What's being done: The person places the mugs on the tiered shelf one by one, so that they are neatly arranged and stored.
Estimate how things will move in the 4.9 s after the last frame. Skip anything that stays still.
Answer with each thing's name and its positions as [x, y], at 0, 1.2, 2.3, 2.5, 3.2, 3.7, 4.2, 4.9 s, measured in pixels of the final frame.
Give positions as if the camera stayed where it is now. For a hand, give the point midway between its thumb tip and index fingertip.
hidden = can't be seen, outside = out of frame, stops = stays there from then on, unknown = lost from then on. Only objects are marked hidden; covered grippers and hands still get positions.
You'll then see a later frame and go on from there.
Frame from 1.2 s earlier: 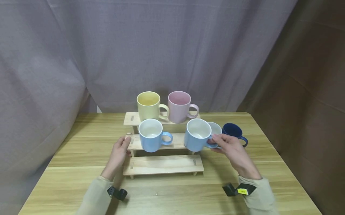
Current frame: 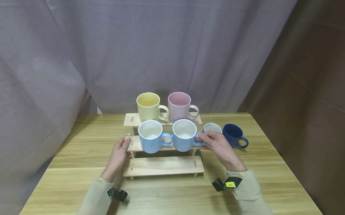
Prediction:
light blue mug: [212, 131] [212, 131] [212, 131] [212, 131] [212, 136] stops
right hand: [202, 136] [203, 133] [228, 137] [229, 138] [229, 139] [229, 140] [227, 143] [223, 144]

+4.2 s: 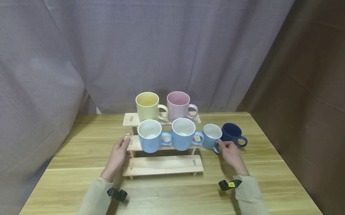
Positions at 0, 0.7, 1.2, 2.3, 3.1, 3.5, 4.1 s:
light blue mug: [211, 137] [212, 137] [212, 137] [223, 149] [211, 162] [191, 165] [164, 166]
right hand: [226, 142] [222, 143] [224, 143] [238, 154] [230, 166] [211, 168] [184, 168]

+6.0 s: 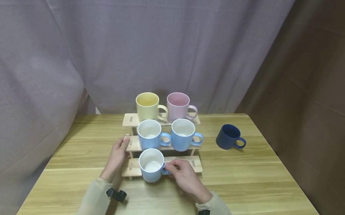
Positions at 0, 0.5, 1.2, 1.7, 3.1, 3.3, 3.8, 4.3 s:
right hand: [171, 165] [170, 165] [173, 163] [199, 156] [249, 136] [248, 137] [245, 138] [242, 142]

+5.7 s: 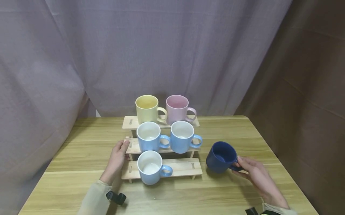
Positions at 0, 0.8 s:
dark navy mug: [221, 157] [191, 164]
right hand: [239, 160] [210, 163]

